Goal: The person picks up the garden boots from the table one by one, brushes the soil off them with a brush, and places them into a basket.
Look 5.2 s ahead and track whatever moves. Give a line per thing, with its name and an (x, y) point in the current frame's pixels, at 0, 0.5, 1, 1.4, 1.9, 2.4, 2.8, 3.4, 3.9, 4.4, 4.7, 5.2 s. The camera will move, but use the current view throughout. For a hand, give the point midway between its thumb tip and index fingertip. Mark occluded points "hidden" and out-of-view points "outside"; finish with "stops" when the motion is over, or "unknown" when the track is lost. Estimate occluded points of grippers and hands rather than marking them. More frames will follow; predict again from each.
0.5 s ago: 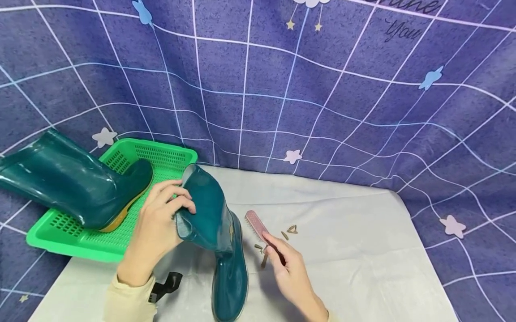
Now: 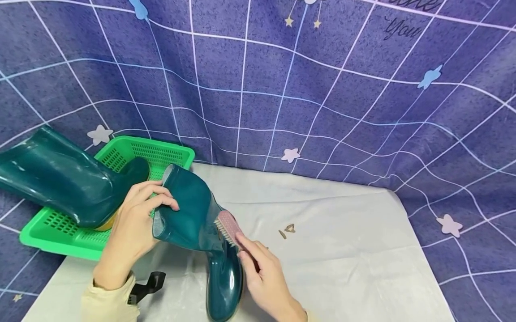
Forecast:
pink brush: (237, 238) (236, 239) (239, 234) (244, 237) (235, 241) (246, 238) (237, 243) (233, 243) (244, 234) (239, 242) (251, 232) (245, 237)

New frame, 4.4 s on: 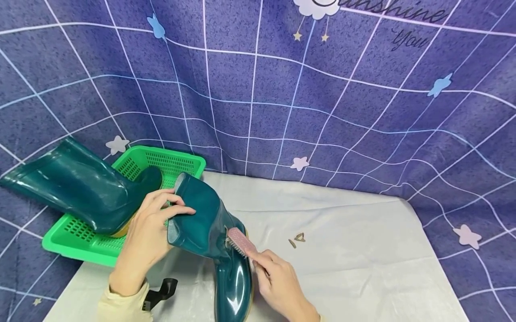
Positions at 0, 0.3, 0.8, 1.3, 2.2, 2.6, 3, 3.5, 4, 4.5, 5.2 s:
pink brush: (249, 250) (261, 239) (255, 245) (252, 241) (278, 239) (255, 243) (283, 236) (277, 241) (283, 236) (290, 231) (341, 256)
left hand: (180, 218) (187, 220) (186, 220) (190, 220) (187, 221) (190, 221) (189, 222) (190, 222) (189, 222) (187, 220) (192, 219)
right hand: (246, 257) (253, 249) (249, 252) (249, 247) (270, 244) (254, 249) (273, 243) (268, 245) (281, 241) (289, 235) (338, 265)

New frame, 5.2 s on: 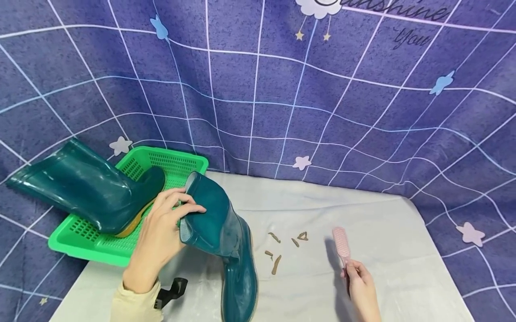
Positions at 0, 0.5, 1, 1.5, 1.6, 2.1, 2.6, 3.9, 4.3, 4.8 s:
dark green rubber boot: (227, 241) (229, 241) (229, 240) (213, 235) (213, 233) (209, 222) (177, 204) (125, 193) (128, 197) (129, 200)
pink brush: (344, 254) (355, 263) (353, 267) (354, 257) (354, 256) (355, 256) (357, 254) (355, 256) stops
left hand: (197, 218) (198, 218) (188, 212) (179, 200) (176, 200) (168, 179) (130, 161) (78, 143) (85, 153) (90, 158)
right hand: (341, 262) (353, 272) (351, 276) (350, 269) (349, 267) (350, 267) (352, 267) (350, 268) stops

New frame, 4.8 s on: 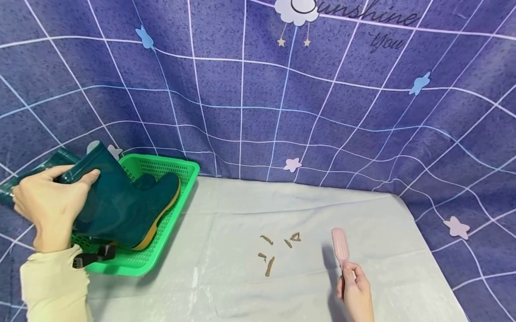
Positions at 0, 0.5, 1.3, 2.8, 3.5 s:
pink brush: (343, 255) (342, 255) (339, 255) (339, 265) hidden
left hand: (77, 167) (60, 168) (57, 179) (194, 234) unknown

